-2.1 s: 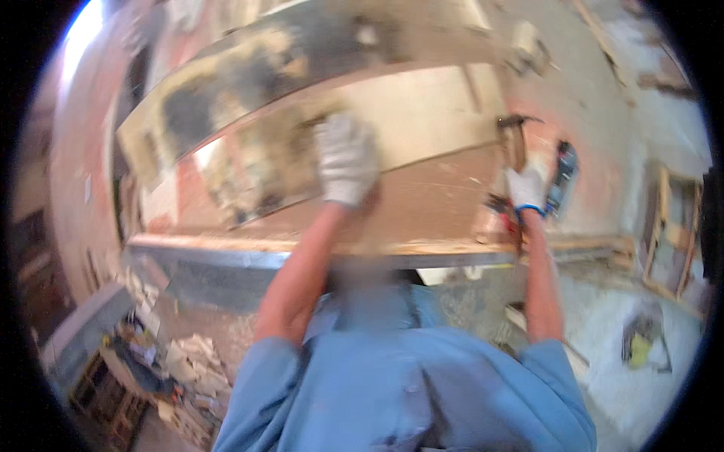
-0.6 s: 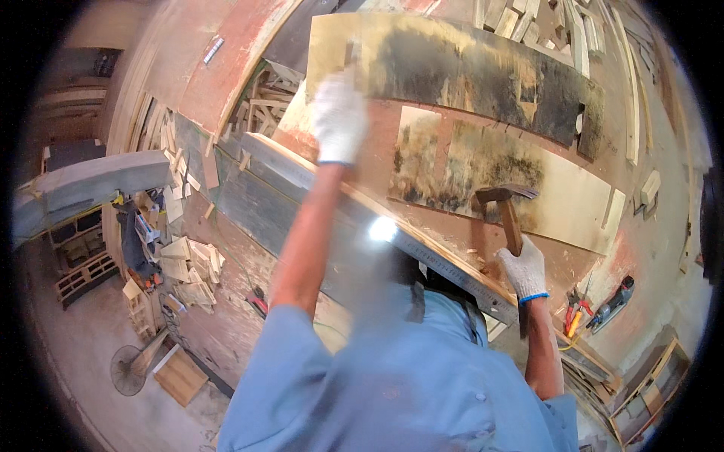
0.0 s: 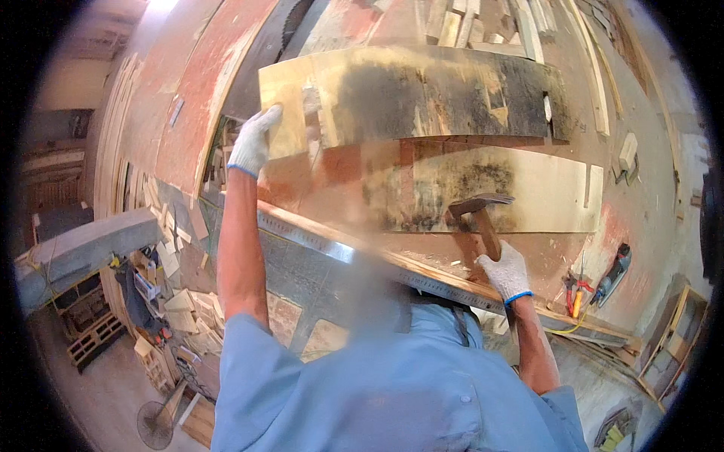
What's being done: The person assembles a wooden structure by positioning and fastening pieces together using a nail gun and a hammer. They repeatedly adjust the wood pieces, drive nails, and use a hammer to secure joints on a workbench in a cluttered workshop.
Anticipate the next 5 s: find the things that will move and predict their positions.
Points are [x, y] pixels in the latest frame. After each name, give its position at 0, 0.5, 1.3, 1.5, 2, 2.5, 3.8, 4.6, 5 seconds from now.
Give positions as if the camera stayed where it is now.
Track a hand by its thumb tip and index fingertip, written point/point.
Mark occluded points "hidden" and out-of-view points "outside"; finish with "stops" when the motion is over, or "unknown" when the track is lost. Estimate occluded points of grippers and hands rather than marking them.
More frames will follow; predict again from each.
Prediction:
claw hammer with wooden handle: [486, 232] [484, 234] [479, 232] [484, 233] [486, 231] [478, 226] [582, 269] [576, 272] [576, 272]
slotted plywood panel with one blackened face: [419, 96] [418, 109] [417, 110] [406, 108] [428, 117] [424, 111] [443, 106] [464, 166] [468, 163]
left hand: [275, 108]/[285, 104] [280, 139]/[288, 129] [284, 136]/[286, 123] [283, 121]/[287, 111] [238, 120]/[248, 124] [253, 127]/[265, 116] [293, 174]/[300, 155] [378, 223]/[351, 214] [373, 198]/[342, 187]
right hand: [481, 256]/[490, 250] [475, 257]/[483, 250] [471, 257]/[479, 253] [473, 255]/[478, 250] [471, 257]/[478, 256] [463, 255]/[467, 255] [578, 278]/[575, 284] [606, 166]/[609, 163] [598, 155]/[598, 158]

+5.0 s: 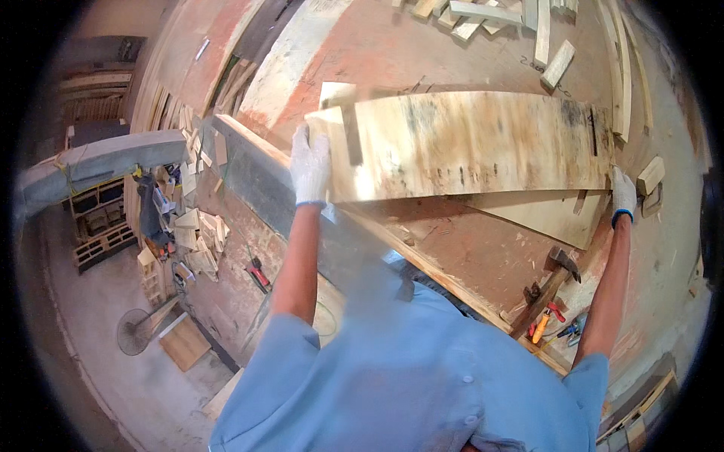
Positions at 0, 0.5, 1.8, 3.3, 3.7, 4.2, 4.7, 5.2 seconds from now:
claw hammer with wooden handle: [550, 288] [550, 288] [550, 288] [550, 288] [550, 288] [561, 282] [406, 61] [368, 39]
slotted plywood panel with one blackened face: [475, 144] [472, 164] [471, 136] [470, 147] [483, 144] [476, 130] [481, 135] [481, 135]
left hand: [320, 135]/[302, 124] [328, 124]/[311, 115] [316, 70]/[319, 63] [314, 67]/[310, 60] [329, 77]/[321, 66] [353, 81]/[343, 71] [373, 94]/[359, 75] [371, 97]/[358, 80]
right hand: [615, 167]/[616, 173] [598, 224]/[598, 227] [578, 232]/[578, 242] [579, 258]/[585, 261] [547, 293]/[558, 296] [549, 288]/[553, 289] [432, 86]/[442, 76] [389, 57]/[398, 49]

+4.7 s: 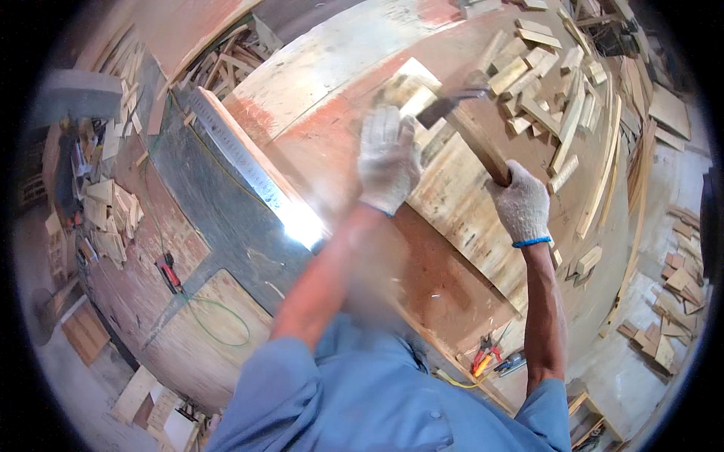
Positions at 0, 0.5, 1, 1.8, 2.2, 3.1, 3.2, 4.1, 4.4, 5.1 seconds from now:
claw hammer with wooden handle: [473, 136] [443, 89] [475, 118] [503, 354] stops
slotted plywood panel with one blackened face: [469, 201] [469, 201] [469, 201] [469, 201] [476, 206] [472, 204] [474, 202] [486, 189] stops
long narrow wooden strip: [601, 169] [601, 169] [601, 169] [601, 169] [601, 169] [597, 166] [596, 157] [551, 213] [444, 213] [427, 211]
left hand: [415, 145]/[410, 119] [413, 149]/[405, 123] [413, 145]/[407, 121] [363, 175]/[380, 138] [362, 146]/[384, 108] [480, 169]/[485, 152] [475, 171]/[482, 154] [498, 159]/[494, 140] [439, 178]/[442, 178] [345, 106]/[334, 88]
right hand: [494, 179]/[505, 173] [463, 126]/[475, 123] [474, 167]/[482, 166] [491, 357]/[486, 361] [517, 313]/[519, 314] [578, 224]/[579, 228] [577, 208]/[579, 217] [518, 327]/[512, 316] [484, 322]/[500, 311] [501, 300]/[510, 299]

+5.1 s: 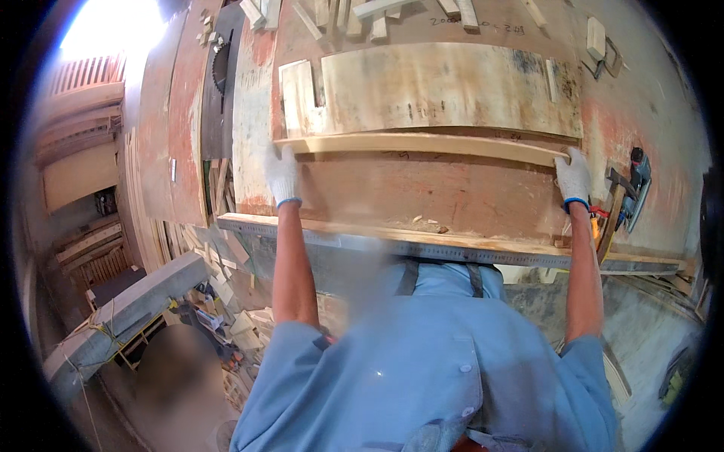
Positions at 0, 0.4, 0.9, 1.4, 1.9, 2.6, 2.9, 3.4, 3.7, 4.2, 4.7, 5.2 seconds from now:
slotted plywood panel with one blackened face: [430, 90] [431, 91] [439, 94] [444, 115] [437, 107] [441, 103] [441, 100] [441, 101] [439, 106] [443, 102] [450, 110] [459, 114]
left hand: [287, 150]/[277, 145] [287, 132]/[285, 131] [274, 131]/[270, 127] [279, 152]/[269, 143] [281, 154]/[272, 138] [282, 152]/[275, 137] [281, 153]/[275, 138] [282, 154]/[275, 138] [281, 156]/[274, 141] [285, 152]/[277, 136] [507, 154]/[525, 139] [500, 157]/[518, 141]
right hand: [559, 156]/[571, 148] [568, 129]/[573, 126] [577, 138]/[579, 137] [570, 167]/[572, 157] [567, 159]/[568, 147] [569, 167]/[570, 157] [568, 166]/[571, 154] [569, 166]/[571, 156] [566, 168]/[571, 156] [560, 169]/[567, 154] [552, 169]/[563, 158] [628, 176]/[629, 185]

